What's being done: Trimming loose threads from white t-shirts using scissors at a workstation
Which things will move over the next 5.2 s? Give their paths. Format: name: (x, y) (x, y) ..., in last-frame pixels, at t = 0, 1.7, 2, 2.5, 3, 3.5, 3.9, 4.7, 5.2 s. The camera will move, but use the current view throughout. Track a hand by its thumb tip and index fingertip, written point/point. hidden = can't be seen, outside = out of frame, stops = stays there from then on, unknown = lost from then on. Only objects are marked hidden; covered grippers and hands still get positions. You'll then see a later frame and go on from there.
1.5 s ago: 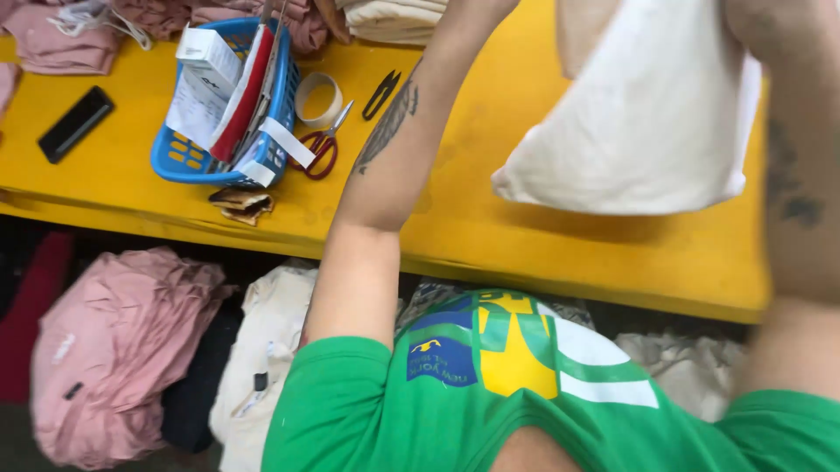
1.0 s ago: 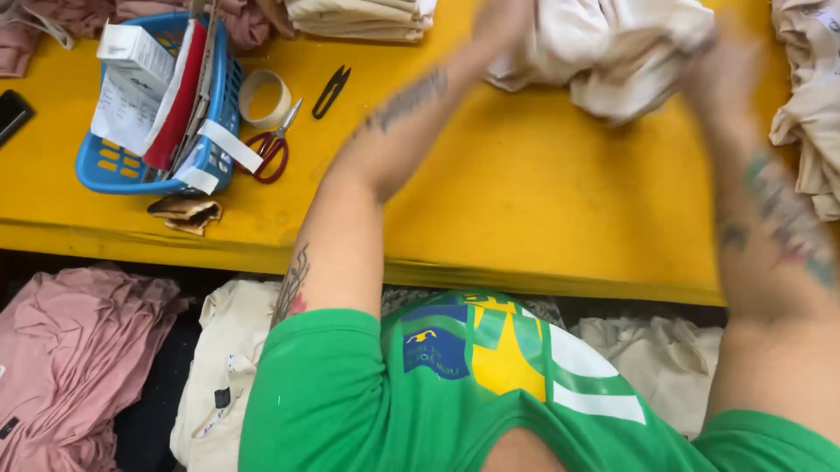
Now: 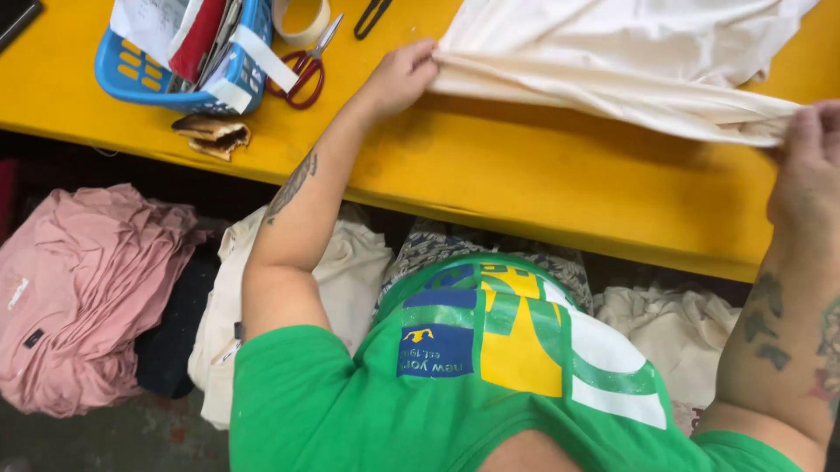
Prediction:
white t-shirt: (617, 66) (555, 18) outside outside (572, 1) (570, 12) (579, 5) (579, 8) outside
red-handled scissors: (308, 66) (308, 66) (308, 66) (308, 66) (308, 66) (308, 66) (322, 62) (407, 70) (545, 42)
black thread snips: (373, 16) (373, 16) (373, 16) (373, 16) (373, 16) outside (415, 23) stops
left hand: (433, 66)/(436, 72) (357, 35)/(360, 15) (348, 32)/(363, 22) (334, 31)/(367, 22) (379, 24)/(384, 17) (386, 17)/outside (314, 76)/(313, 72) (421, 86)/(408, 75) (539, 63)/(532, 41)

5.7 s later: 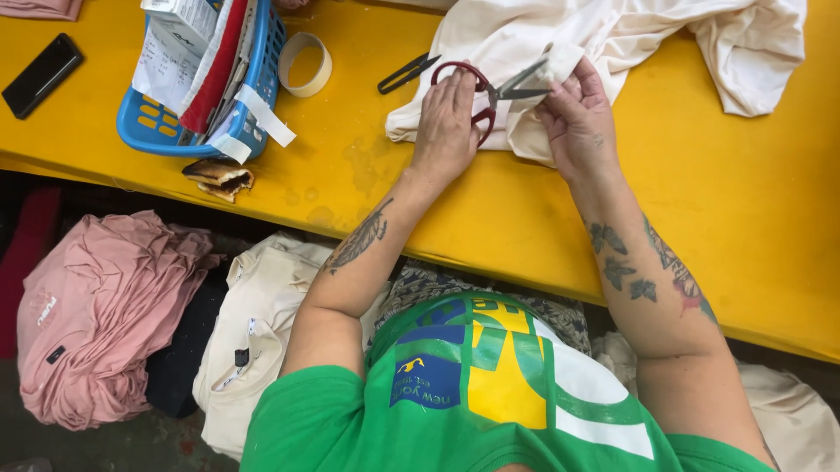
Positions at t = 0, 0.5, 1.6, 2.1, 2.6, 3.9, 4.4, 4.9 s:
white t-shirt: (591, 39) (591, 43) (572, 53) (581, 50) (606, 105) (614, 94) (599, 63) (587, 78)
red-handled scissors: (486, 96) (494, 103) (478, 103) (471, 100) (353, 88) stops
left hand: (473, 128)/(472, 76) (480, 134)/(479, 89) (454, 117)/(460, 85) (466, 125)/(462, 97) (423, 110)/(424, 96) (426, 39)/(430, 29) (373, 52)/(395, 37) (369, 68)/(381, 54)
right hand: (549, 88)/(568, 55) (539, 96)/(560, 65) (541, 88)/(544, 67) (545, 86)/(556, 69) (705, 89)/(726, 58) (697, 124)/(704, 92) (821, 86)/(790, 59) (791, 100)/(782, 77)

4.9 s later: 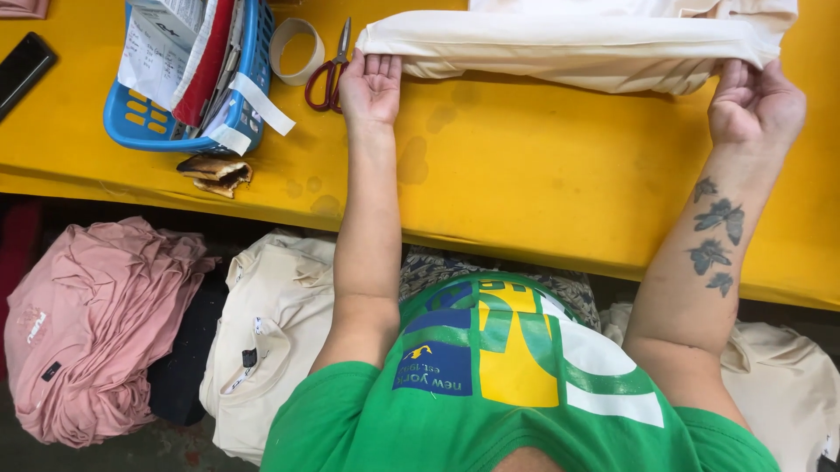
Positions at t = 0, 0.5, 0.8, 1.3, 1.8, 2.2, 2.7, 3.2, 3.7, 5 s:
white t-shirt: (577, 47) (603, 146) (586, 142) (548, 142) (546, 127) (551, 126) (543, 138) (550, 143) (549, 141) (528, 150)
left hand: (356, 49)/(366, 35) (378, 134)/(382, 115) (487, 116)/(496, 110) (532, 80)/(555, 49) (540, 60)/(552, 50) (572, 47)/(566, 58) (586, 27)/(601, 69) (510, 34)/(532, 15) (540, 16)/(559, 14) (480, 86)/(480, 66)
right hand: (776, 58)/(766, 36) (777, 183)/(750, 189) (757, 37)/(774, 58) (547, 106)/(582, 78) (590, 58)/(595, 43) (603, 30)/(602, 32) (603, 35)/(631, 29) (664, 14)/(643, 13) (659, 5)/outside (577, 45)/(563, 48)

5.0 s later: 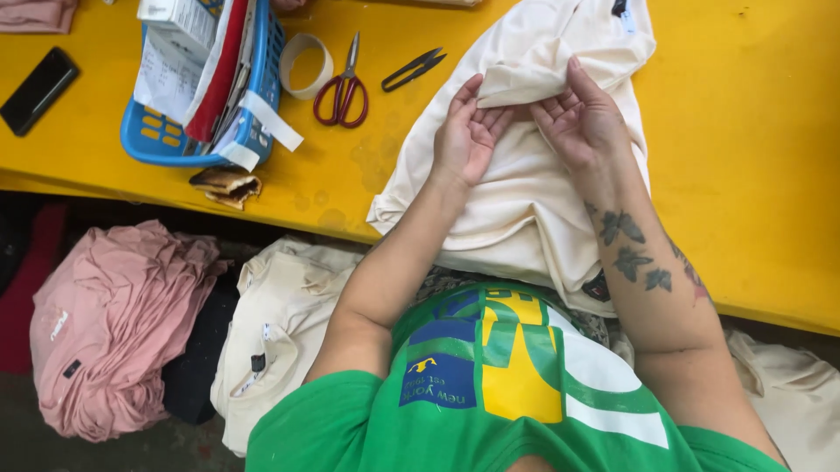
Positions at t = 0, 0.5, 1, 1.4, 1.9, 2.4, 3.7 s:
red-handled scissors: (345, 87) (345, 87) (359, 85) (477, 89) (496, 86) (495, 81) (494, 78)
left hand: (477, 98)/(478, 78) (485, 76)/(493, 72) (361, 97)/(342, 93) (466, 119)/(471, 83) (475, 115)/(487, 80) (470, 109)/(482, 82) (469, 105)/(483, 80)
right hand: (572, 61)/(560, 63) (604, 47)/(587, 40) (566, 57)/(574, 46) (563, 58)/(567, 51) (555, 54)/(563, 49) (561, 51)/(571, 49) (554, 56)/(583, 33)

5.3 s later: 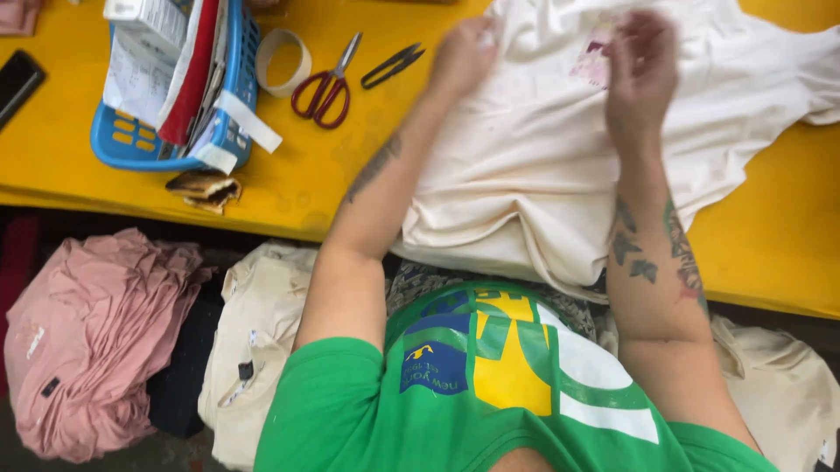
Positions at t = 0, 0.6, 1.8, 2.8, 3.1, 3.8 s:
white t-shirt: (577, 138) (583, 152) (584, 153) (566, 162) (579, 167) (577, 169)
red-handled scissors: (329, 85) (329, 85) (329, 85) (348, 80) (476, 77) (488, 69)
left hand: (499, 56)/(497, 38) (539, 43)/(532, 39) (520, 65)/(524, 43) (348, 102)/(336, 83) (452, 90)/(462, 62) (452, 80)/(475, 42)
right hand: (627, 37)/(639, 19) (595, 71)/(604, 55) (651, 39)/(617, 35) (574, 62)/(576, 37) stops

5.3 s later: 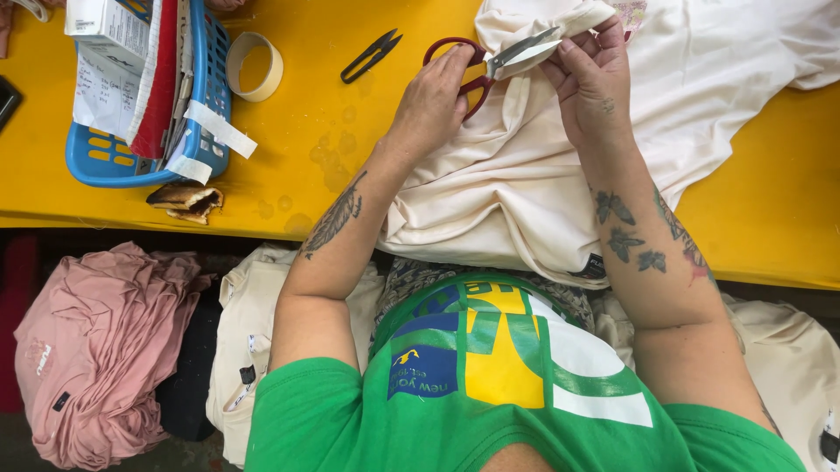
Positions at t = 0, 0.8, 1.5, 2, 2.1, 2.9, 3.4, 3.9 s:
white t-shirt: (558, 147) (554, 147) (555, 147) (573, 151) (591, 121) (544, 158) (553, 153) (544, 153)
red-handled scissors: (482, 69) (476, 66) (479, 66) (429, 48) (380, 50) (306, 82) stops
left hand: (458, 95)/(473, 54) (453, 94)/(466, 52) (453, 91)/(469, 52) (432, 70)/(431, 56) (378, 69)/(373, 55) (372, 52)/(379, 42) (413, 52)/(411, 54) outside
right hand: (559, 44)/(582, 11) (558, 40)/(584, 8) (552, 45)/(576, 16) (515, 90)/(529, 48) (485, 155)/(472, 121) (581, 124)/(602, 98) (434, 72)/(441, 72) outside

